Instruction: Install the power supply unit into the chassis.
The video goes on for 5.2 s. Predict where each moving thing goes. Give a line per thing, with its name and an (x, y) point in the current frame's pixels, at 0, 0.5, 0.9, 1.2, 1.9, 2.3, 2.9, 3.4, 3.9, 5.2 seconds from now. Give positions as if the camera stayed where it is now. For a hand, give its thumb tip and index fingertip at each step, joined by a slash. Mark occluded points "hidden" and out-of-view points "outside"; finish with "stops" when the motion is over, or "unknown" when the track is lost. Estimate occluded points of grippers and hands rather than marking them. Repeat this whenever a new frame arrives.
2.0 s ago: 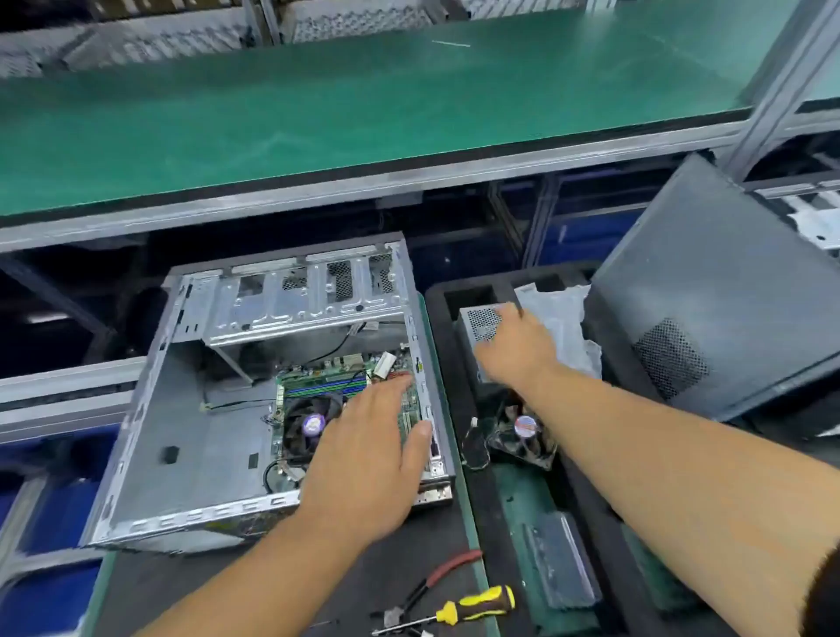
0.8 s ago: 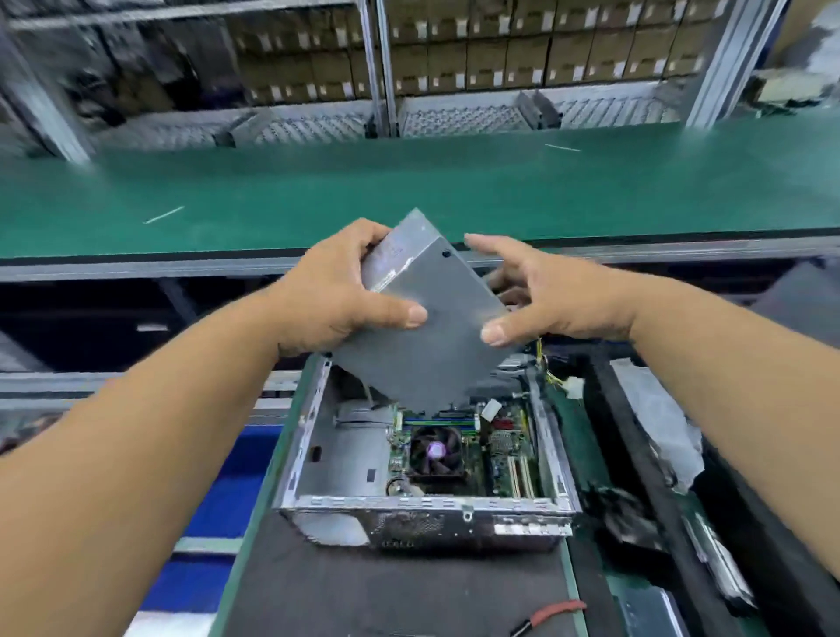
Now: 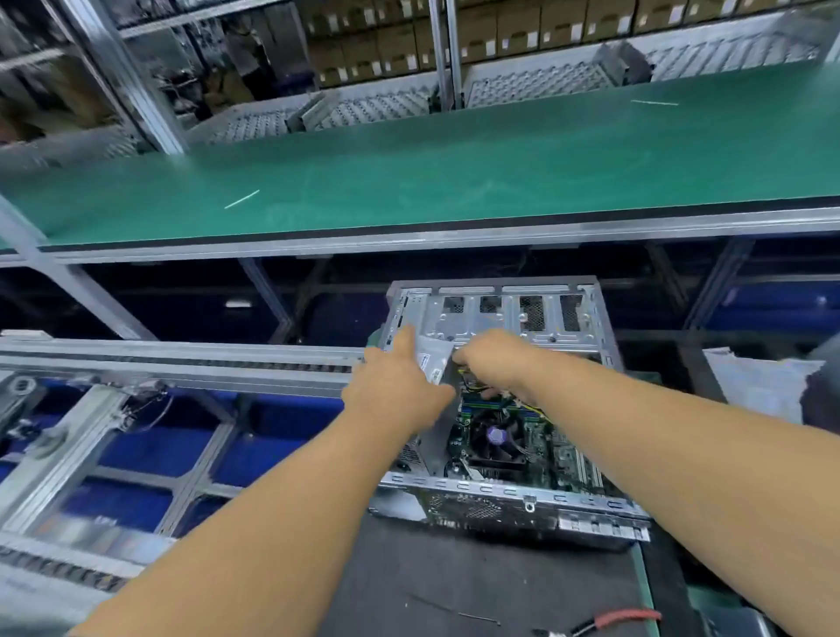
gray metal power supply unit: (433, 394) (420, 405) (404, 423) (405, 417) (400, 427) (397, 437) (399, 428) (399, 422) (396, 424) (405, 410)
left hand: (449, 390)/(406, 330) (445, 405)/(398, 358) (384, 406)/(372, 404) (386, 399)/(370, 397) (394, 425)/(373, 405) (391, 426)/(373, 405) (380, 410)/(369, 407) (386, 428)/(410, 448) (388, 428)/(413, 444) (388, 427)/(403, 441)
right hand: (469, 366)/(467, 378) (426, 395)/(440, 398) (409, 389)/(435, 385) (411, 378)/(422, 377) (373, 346)/(392, 360) (370, 363)/(387, 380) (396, 402)/(383, 377) (398, 398)/(393, 362) (370, 412)/(384, 363) (400, 372)/(404, 368)

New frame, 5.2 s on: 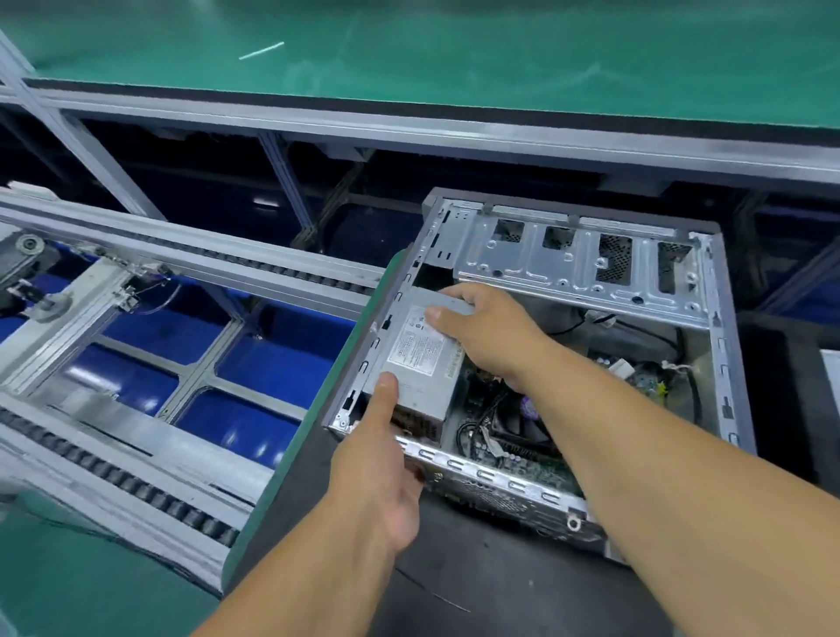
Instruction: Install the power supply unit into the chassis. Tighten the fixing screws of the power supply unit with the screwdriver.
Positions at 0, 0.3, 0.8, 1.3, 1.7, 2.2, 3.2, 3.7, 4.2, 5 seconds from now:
gray metal power supply unit: (424, 357) (421, 358) (396, 373) (415, 353) (406, 383) (408, 383) (419, 385) stops
yellow and black screwdriver: hidden hidden hidden hidden hidden outside outside outside outside (642, 624)
left hand: (399, 376)/(414, 394) (397, 377)/(409, 407) (393, 370)/(393, 413) (393, 372)/(410, 404) (362, 411)/(385, 442) (346, 445)/(373, 465) outside outside outside outside/(601, 624)
right hand: (426, 307)/(432, 303) (419, 309)/(427, 304) (384, 282)/(400, 306) (422, 315)/(443, 289) (435, 320)/(425, 331) (445, 329)/(439, 334) outside outside outside outside

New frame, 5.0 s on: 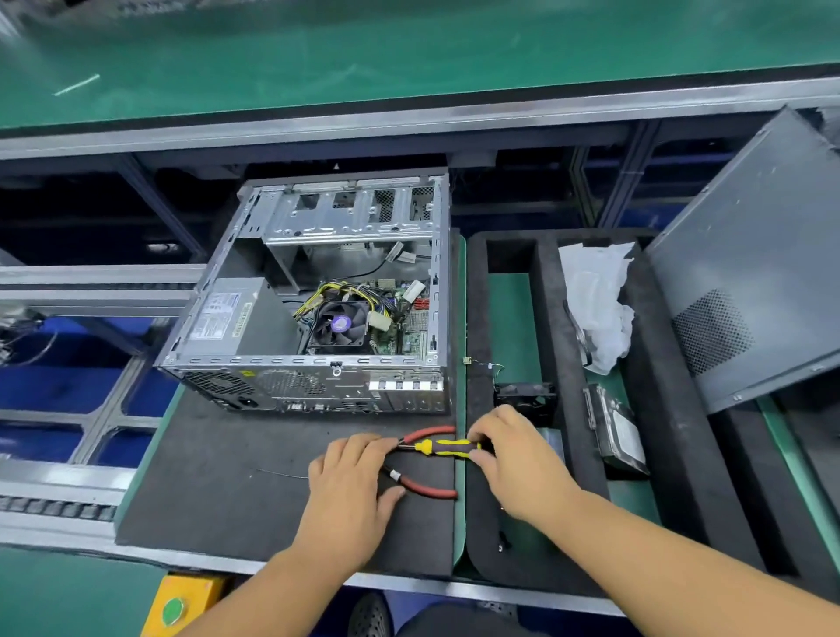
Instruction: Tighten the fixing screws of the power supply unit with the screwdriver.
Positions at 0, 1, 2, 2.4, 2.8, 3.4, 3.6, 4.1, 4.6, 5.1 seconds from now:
yellow and black screwdriver: (438, 448) (534, 430) (570, 411) (533, 422) (559, 412) (562, 430) (541, 434) (560, 430) (583, 423) (540, 452)
red-handled cutting pliers: (409, 470) (385, 458) stops
left hand: (401, 492)/(397, 448) (456, 438)/(466, 420) (473, 426)/(469, 440) (450, 442)/(458, 440) (469, 425)/(474, 435) (456, 447)/(475, 437) (455, 449)/(472, 439) (467, 440)/(475, 442) (487, 431)/(488, 437) (444, 453)/(463, 445)
right hand: (472, 453)/(468, 441) (550, 430)/(535, 417) (606, 407)/(591, 394) (547, 424)/(535, 411) (594, 408)/(580, 396) (582, 427)/(568, 416) (557, 434)/(546, 422) (588, 428)/(574, 417) (623, 422)/(610, 411) (554, 460)/(545, 447)

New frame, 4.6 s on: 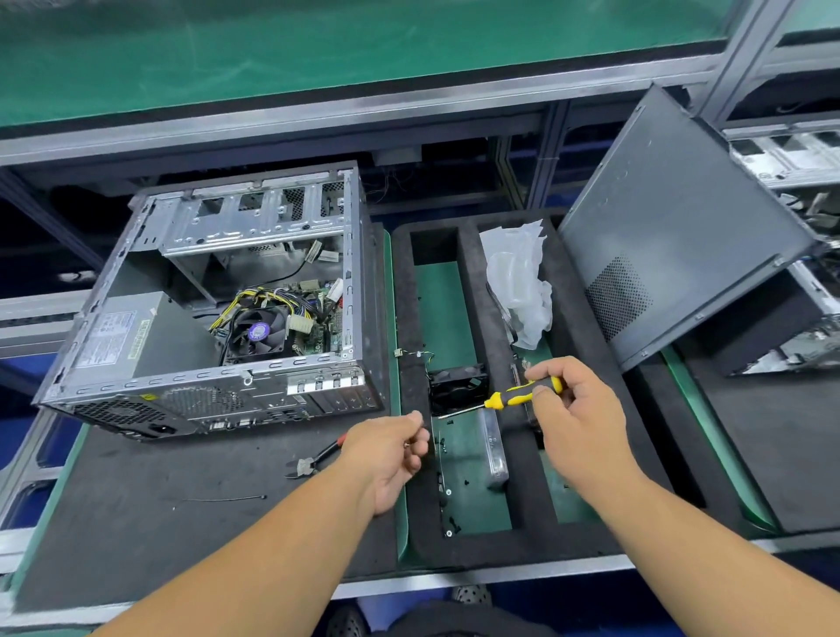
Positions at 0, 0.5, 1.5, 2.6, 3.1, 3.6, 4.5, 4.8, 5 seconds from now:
yellow and black screwdriver: (508, 397) (474, 432) (505, 408) (178, 486) (123, 503) (114, 502) (93, 511) (99, 510) (97, 492)
left hand: (420, 420)/(422, 425) (379, 448)/(399, 437) (447, 427)/(436, 437) (99, 419)/(105, 427) (112, 409)/(112, 417) (138, 406)/(136, 408) (132, 414)/(136, 416) (133, 419)/(138, 419) (145, 411)/(125, 425)
right hand: (541, 389)/(527, 380) (486, 437)/(477, 425) (539, 403)/(524, 389) (187, 505)/(198, 496) (124, 514)/(125, 514) (116, 506)/(101, 510) (78, 505)/(67, 514) (88, 495)/(70, 504) (70, 498)/(65, 511)

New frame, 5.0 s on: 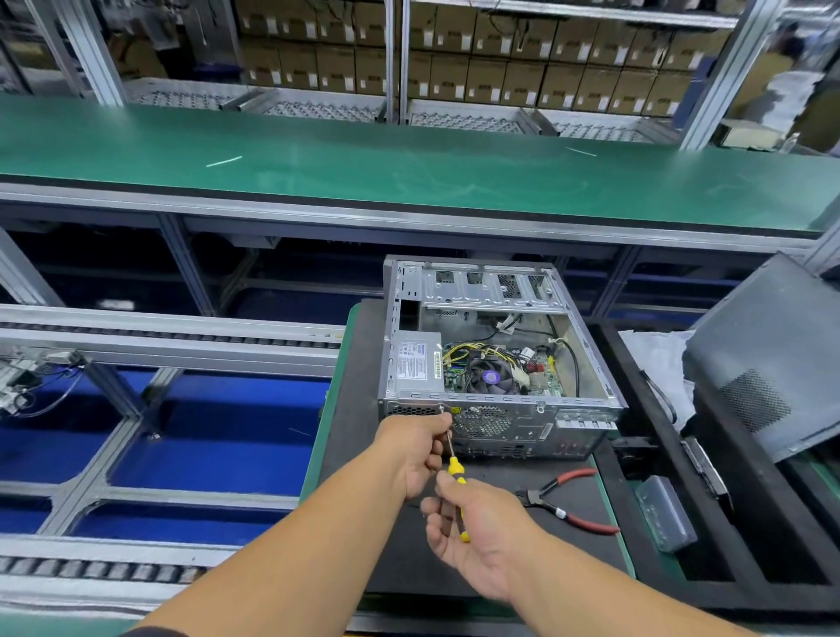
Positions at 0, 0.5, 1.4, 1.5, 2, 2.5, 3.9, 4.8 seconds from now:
yellow and black screwdriver: (457, 475) (447, 489) (454, 483) (450, 487) (409, 481) (404, 482) (385, 483) (378, 478)
left hand: (451, 423)/(447, 429) (446, 422)/(452, 430) (443, 413)/(449, 421) (437, 418)/(443, 424) (396, 414)/(405, 415) (395, 413)/(405, 417) (371, 473)/(381, 535) (395, 494)/(389, 517)
right hand: (433, 477)/(428, 487) (438, 471)/(419, 487) (449, 468)/(435, 486) (446, 474)/(432, 493) (408, 472)/(392, 483) (405, 463)/(381, 479) (387, 442)/(367, 456) (386, 426)/(378, 441)

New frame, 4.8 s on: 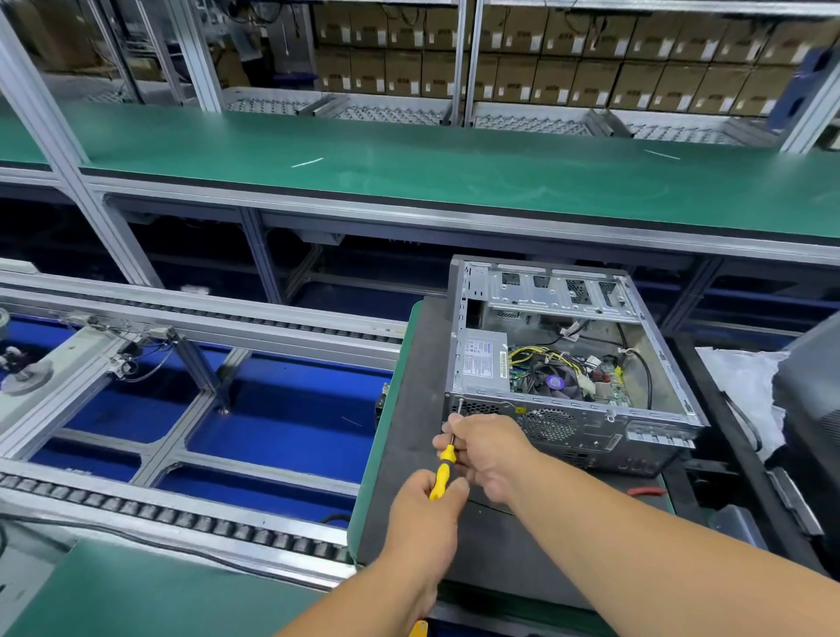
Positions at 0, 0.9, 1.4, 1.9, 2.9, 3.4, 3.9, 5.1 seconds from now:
yellow and black screwdriver: (444, 468) (446, 471) (449, 465) (453, 462) (455, 459) (453, 460) (458, 455) (447, 453)
left hand: (460, 485)/(453, 506) (447, 467)/(459, 488) (444, 469)/(454, 481) (452, 456)/(457, 466) (446, 451)/(447, 448) (456, 453)/(452, 446) (453, 456)/(463, 460) (448, 451)/(453, 455)
right hand: (451, 420)/(443, 433) (463, 426)/(443, 428) (463, 423)/(444, 425) (464, 416)/(447, 420) (458, 412)/(445, 416) (460, 410)/(441, 415) (458, 410)/(445, 413) (452, 414)/(435, 417)

